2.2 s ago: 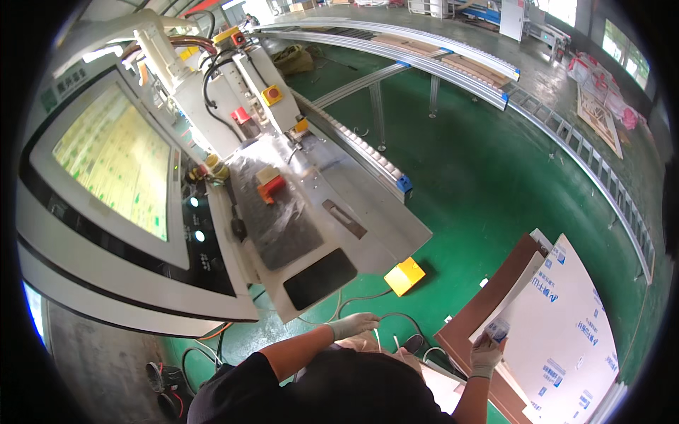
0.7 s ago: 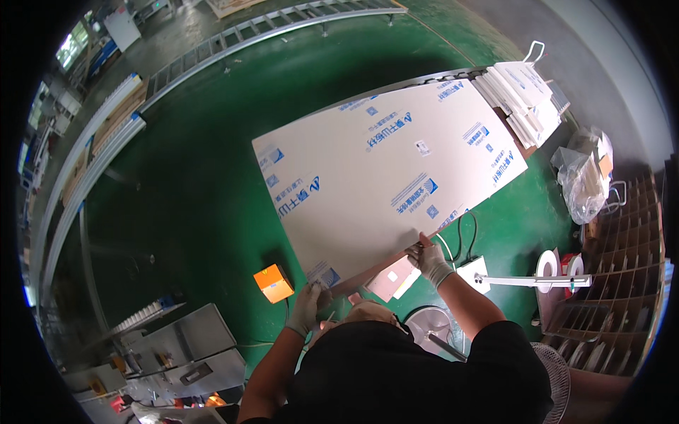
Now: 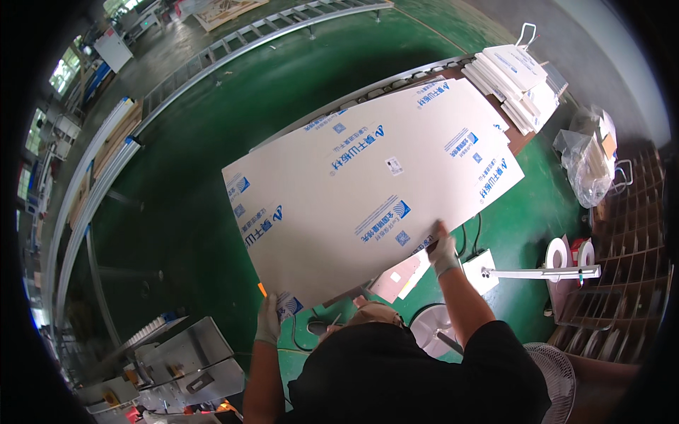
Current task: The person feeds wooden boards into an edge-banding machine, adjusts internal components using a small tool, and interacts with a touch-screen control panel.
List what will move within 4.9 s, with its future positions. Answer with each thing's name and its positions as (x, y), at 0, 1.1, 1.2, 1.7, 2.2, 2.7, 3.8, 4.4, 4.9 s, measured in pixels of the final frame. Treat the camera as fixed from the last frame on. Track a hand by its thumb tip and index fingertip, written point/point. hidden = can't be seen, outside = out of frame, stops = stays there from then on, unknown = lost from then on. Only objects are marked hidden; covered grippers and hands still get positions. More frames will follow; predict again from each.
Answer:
large white board with blue logos: (366, 191) (341, 203) (341, 199) (328, 201) (330, 214) (335, 221) (316, 218) (331, 212) (327, 232)
left hand: (271, 294)/(279, 293) (260, 294)/(269, 289) (268, 291)/(278, 289) (277, 296)/(284, 297) (316, 295)/(329, 294) (305, 289)/(313, 284) (309, 289)/(315, 280) (258, 292)/(276, 284) (251, 286)/(266, 273)
right hand: (438, 222)/(432, 223) (446, 225)/(452, 234) (433, 215)/(444, 220) (373, 172)/(381, 164) (386, 125)/(389, 113) (390, 110)/(389, 104) (376, 126)/(380, 112) (383, 142)/(388, 137) (464, 174)/(472, 176)

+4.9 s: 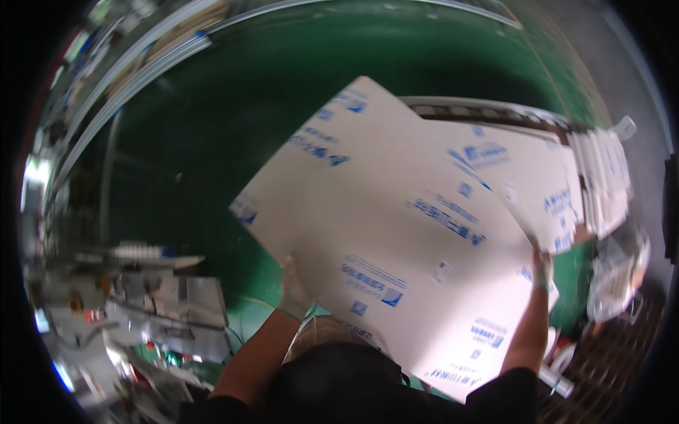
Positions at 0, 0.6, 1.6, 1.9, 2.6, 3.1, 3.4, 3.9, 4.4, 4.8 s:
large white board with blue logos: (393, 233) (387, 240) (303, 353) (309, 361) (236, 384) (211, 351) (179, 339) (161, 332) (160, 330) (154, 346)
left hand: (289, 256)/(310, 247) (293, 250)/(309, 239) (266, 334)/(276, 312) (276, 351)/(296, 336) (231, 341)/(203, 324) (228, 344)/(199, 327) (226, 345)/(197, 328) (221, 343)/(196, 326) (222, 346)/(197, 329) (232, 357)/(204, 339)
right hand: (533, 246)/(537, 251) (550, 246)/(550, 252) (602, 161)/(598, 163) (596, 163)/(593, 158) (560, 134)/(553, 150) (520, 109)/(521, 118) (465, 87)/(477, 107) (402, 85)/(418, 92) (390, 89)/(409, 91) (367, 93)/(386, 100)

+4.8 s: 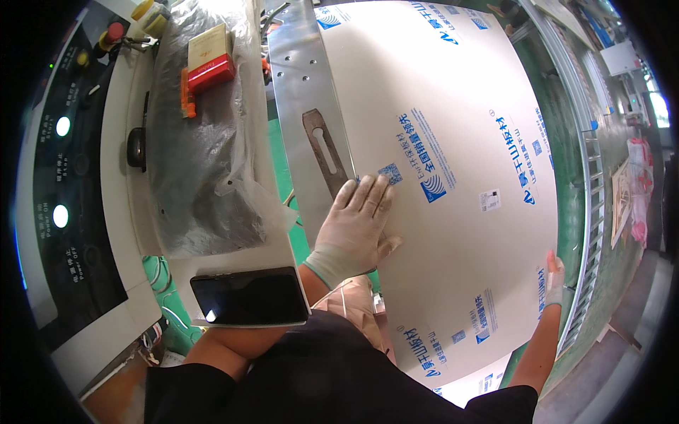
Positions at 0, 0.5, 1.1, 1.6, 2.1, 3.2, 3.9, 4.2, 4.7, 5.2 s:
large white board with blue logos: (456, 180) (447, 256) (442, 377) outside (468, 308) outside outside outside outside hidden
left hand: (397, 237)/(388, 188) (413, 310)/(407, 270) (421, 368)/(417, 345) (431, 393)/(426, 379) (438, 406)/(434, 397) (435, 403)/(434, 396) (424, 395)/(422, 394) (414, 392)/(412, 387) (414, 394)/(415, 394) (329, 399)/(324, 389)
right hand: (552, 251)/(547, 258) (555, 238)/(546, 244) (551, 218)/(553, 215) (548, 250)/(550, 245) (543, 250)/(548, 244) (461, 340)/(480, 328) (445, 373)/(452, 364) (444, 375)/(450, 367) (449, 371)/(448, 367) (468, 354)/(465, 348)

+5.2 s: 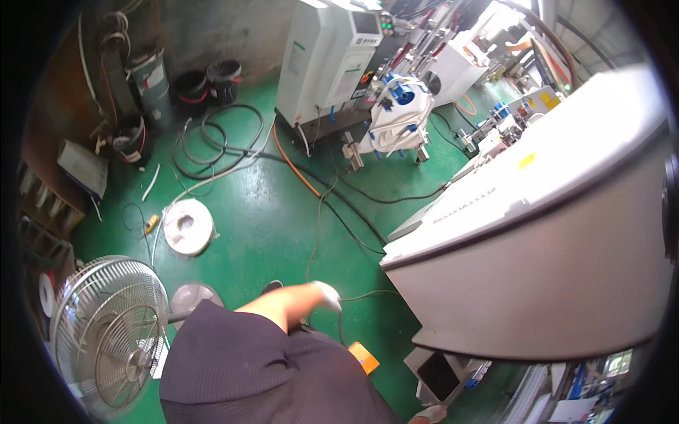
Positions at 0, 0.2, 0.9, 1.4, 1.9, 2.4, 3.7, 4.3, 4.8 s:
left hand: (336, 311)/(331, 304) (281, 248)/(276, 250) (281, 254)/(274, 256) (278, 262)/(272, 262) (266, 260)/(260, 261) (264, 262)/(258, 263) (331, 166)/(325, 173) (412, 127)/(411, 127) (424, 117)/(420, 116)
right hand: (450, 398)/(440, 400) (435, 410)/(426, 401) (433, 416)/(425, 401) (434, 414)/(419, 400) (433, 414)/(423, 397) (430, 410)/(424, 398) (334, 290)/(330, 291) (406, 192)/(403, 196) (439, 209)/(438, 209)

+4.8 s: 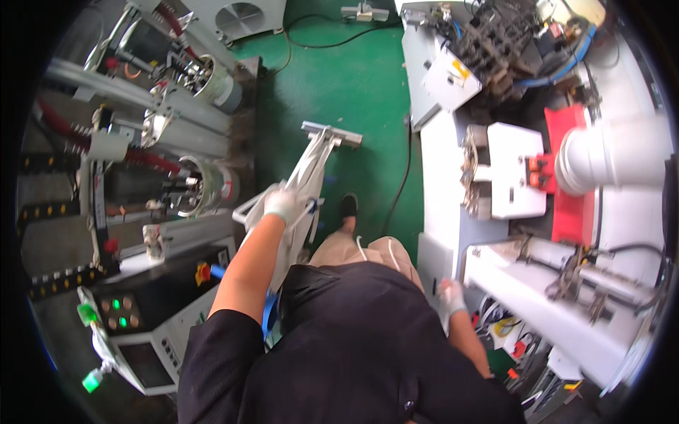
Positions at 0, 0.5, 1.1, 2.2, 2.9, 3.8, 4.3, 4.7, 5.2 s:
long white edge-banding strip: (260, 217) (260, 217) hidden (277, 211) (239, 257) (396, 103) (384, 91) (386, 89) (371, 102)
left hand: (302, 204)/(295, 197) (296, 184)/(296, 186) (272, 99)/(275, 103) (414, 19)/(413, 24) (462, 31)/(464, 38) (506, 49)/(510, 51) stops
right hand: (446, 277)/(444, 280) (432, 241)/(427, 245) (414, 197)/(407, 199) (320, 148)/(315, 153) (273, 176)/(276, 183) (443, 90)/(443, 99) (430, 90)/(429, 93) (432, 85)/(431, 91) (416, 91)/(415, 96)

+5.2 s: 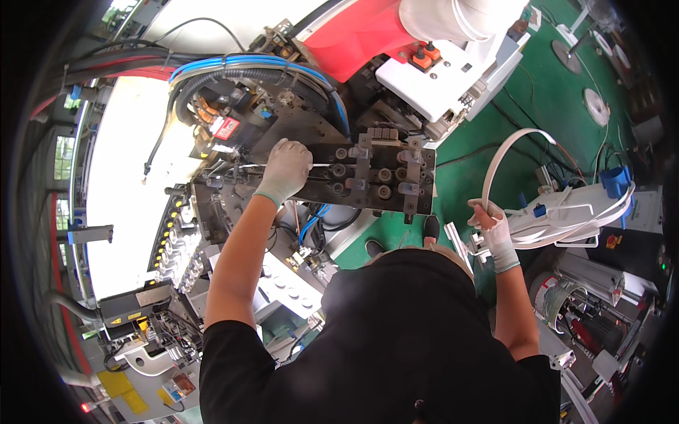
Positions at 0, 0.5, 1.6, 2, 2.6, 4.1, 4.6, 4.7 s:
long white edge-banding strip: (504, 231) (501, 238) (499, 161) (530, 220) (475, 230) (543, 175) (525, 185) (519, 181)
short white edge-banding piece: (292, 165) (296, 166) (406, 189) (447, 138) (306, 97) (312, 194) (315, 161) (311, 161)
left hand: (310, 166)/(311, 162) (312, 166)/(314, 163) (554, 239)/(546, 226) (505, 221)/(487, 211) (432, 223)/(422, 222) (308, 206)/(313, 197) (312, 167)/(310, 157) (310, 168)/(306, 158)
right hand: (477, 207)/(470, 205) (477, 209)/(472, 207) (503, 194)/(504, 181) (538, 227)/(537, 222) (465, 221)/(462, 213) (488, 174)/(485, 169) (469, 193)/(463, 187) (451, 192)/(447, 185)

